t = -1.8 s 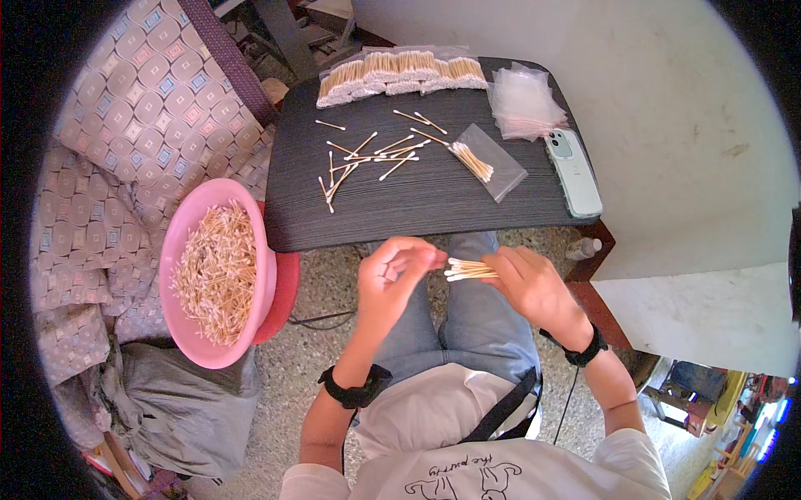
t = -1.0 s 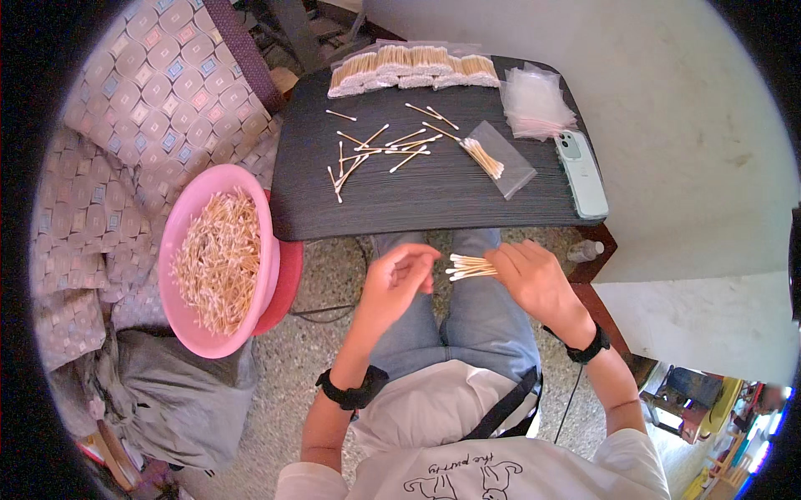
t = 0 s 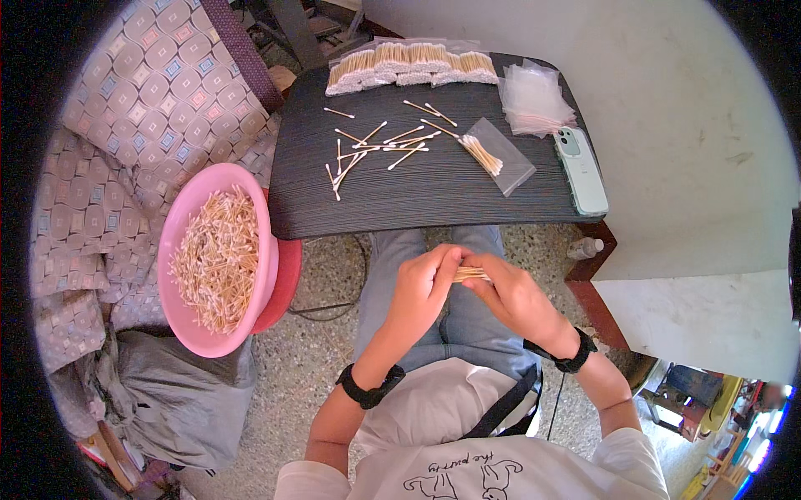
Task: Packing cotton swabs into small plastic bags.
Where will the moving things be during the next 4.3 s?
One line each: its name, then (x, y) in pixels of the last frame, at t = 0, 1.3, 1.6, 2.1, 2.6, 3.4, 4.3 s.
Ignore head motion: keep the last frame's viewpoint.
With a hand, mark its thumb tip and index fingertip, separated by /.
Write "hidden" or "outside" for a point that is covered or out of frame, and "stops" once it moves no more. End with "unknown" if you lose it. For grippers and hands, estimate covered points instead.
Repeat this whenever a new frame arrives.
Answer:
small bundle of cotton swabs: (471, 274) (460, 280) (459, 281) (464, 273) (546, 236) (519, 209) (516, 197)
left hand: (456, 249)/(468, 255) (454, 250)/(461, 262) (453, 251)/(461, 263) (458, 243)/(465, 257) (518, 200)/(516, 179) (503, 188)/(499, 183) (501, 182)/(499, 179)
right hand: (465, 287)/(466, 261) (458, 293)/(464, 274) (458, 294)/(462, 274) (468, 286)/(474, 274) (552, 247)/(558, 251) (525, 221)/(526, 229) (523, 200)/(519, 223)

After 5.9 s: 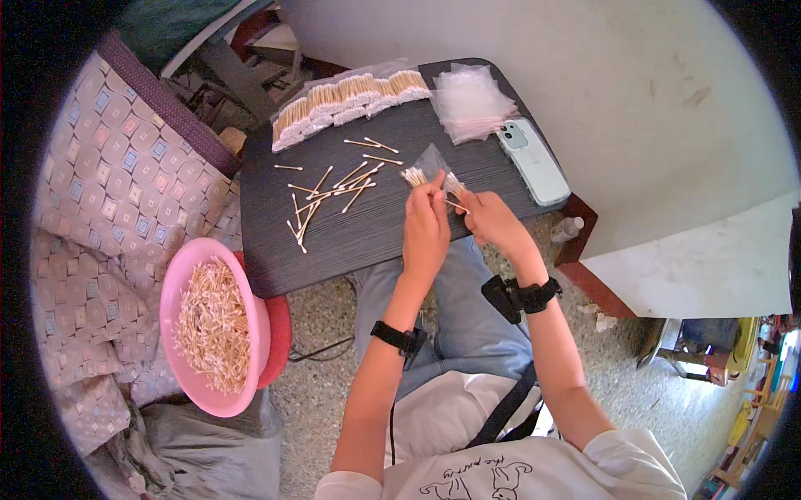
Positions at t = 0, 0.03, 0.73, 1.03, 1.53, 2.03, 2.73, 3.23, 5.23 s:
small clear plastic bag with cotton swabs: (434, 176) (434, 176) (433, 176) (434, 175) (434, 174) (429, 173) (432, 177) (437, 185) (423, 226)
left hand: (442, 193)/(436, 187) (441, 193)/(436, 188) (435, 190)/(430, 185) (442, 192)/(438, 191) (446, 194)/(449, 174) (444, 192)/(442, 186) (459, 204)/(452, 179) (452, 202)/(445, 182) (398, 207)/(403, 214)
right hand: (463, 190)/(459, 216) (462, 190)/(458, 217) (455, 202)/(461, 222) (450, 200)/(456, 208) (461, 197)/(468, 185) (451, 192)/(449, 189) (466, 192)/(468, 193) (470, 202)/(473, 200) (432, 223)/(433, 214)

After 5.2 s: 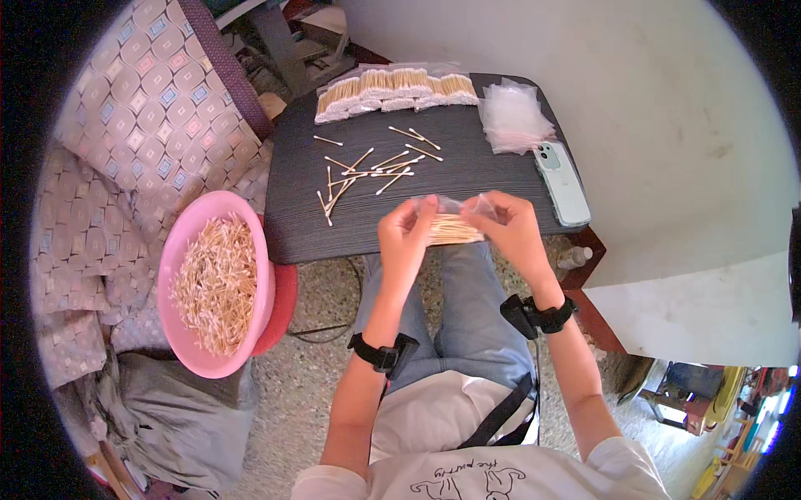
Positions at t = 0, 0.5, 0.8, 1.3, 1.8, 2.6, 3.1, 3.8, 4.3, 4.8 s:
small clear plastic bag with cotton swabs: (452, 222) (433, 220) (423, 211) (416, 212) (411, 213) (403, 211) stops
left hand: (433, 199)/(435, 207) (408, 192)/(417, 212) (395, 188)/(409, 209) (389, 189)/(407, 207) (387, 195)/(379, 195) (336, 193)/(321, 174) (335, 191)/(321, 175) (343, 194)/(333, 172) (351, 185)/(360, 167) (362, 172)/(356, 150)
right hand: (463, 221)/(464, 212) (448, 205)/(447, 203) (446, 204)/(433, 199) (430, 200)/(421, 203) (439, 196)/(444, 184) (371, 178)/(351, 146) (377, 171)/(367, 151) (385, 161)/(369, 149) (394, 157)/(392, 155) (391, 160)/(387, 155)

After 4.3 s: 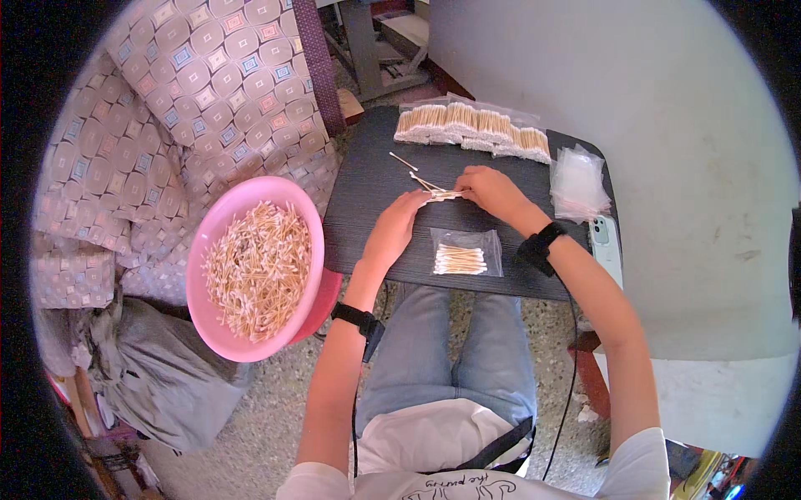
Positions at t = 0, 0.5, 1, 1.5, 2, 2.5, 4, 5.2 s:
bunch of wooden cotton swabs: (439, 194) (443, 196) (436, 199) (425, 205) (432, 197) (427, 203) (422, 211) (409, 218)
left hand: (416, 210)/(429, 195) (430, 200)/(430, 178) (432, 203)/(426, 186) (436, 210)/(428, 186) (436, 211)/(422, 186) (432, 211)/(425, 184) (416, 222)/(410, 204) (403, 201)/(395, 183)
right hand: (462, 194)/(460, 191) (459, 196)/(456, 190) (451, 198)/(449, 193) (436, 202)/(432, 194) (440, 198)/(438, 168) (435, 216)/(422, 178) (444, 215)/(446, 194) (410, 222)/(408, 207)

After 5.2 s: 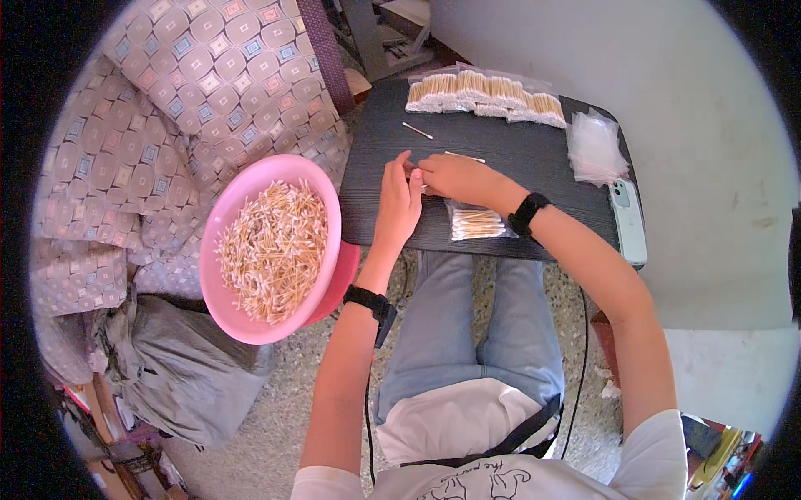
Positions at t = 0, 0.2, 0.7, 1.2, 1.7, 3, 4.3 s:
bunch of wooden cotton swabs: (425, 186) (429, 183) (488, 143) (580, 172) (578, 198) (564, 219) (516, 304)
left hand: (418, 170)/(409, 153) (416, 169)/(410, 158) (415, 168)/(416, 163) (419, 172)/(419, 170) (419, 173)/(419, 173) (417, 176)/(414, 169) (508, 301)/(516, 283)
right hand: (427, 192)/(423, 177) (436, 182)/(434, 172) (485, 152)/(494, 150) (568, 159)/(564, 181) (573, 179)/(561, 190) (541, 210)/(555, 223) (492, 329)/(501, 247)

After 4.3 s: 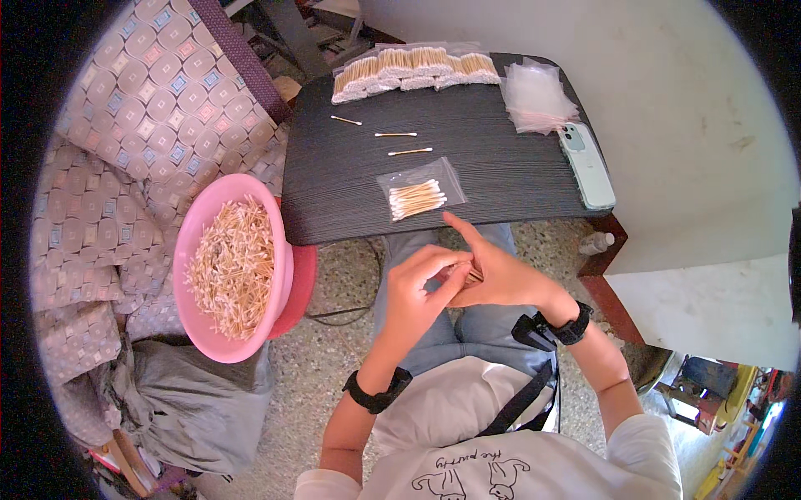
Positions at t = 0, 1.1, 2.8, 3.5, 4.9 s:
bunch of wooden cotton swabs: (473, 274) (446, 286) (457, 199) (447, 200) (440, 188)
left hand: (464, 272)/(466, 252) (429, 250)/(430, 270) (437, 191)/(432, 191) (439, 186)/(433, 185) (427, 186)/(423, 184)
right hand: (452, 304)/(449, 218) (449, 281)/(448, 294) (467, 206)/(471, 212) (444, 198)/(452, 210) (451, 191)/(450, 179)

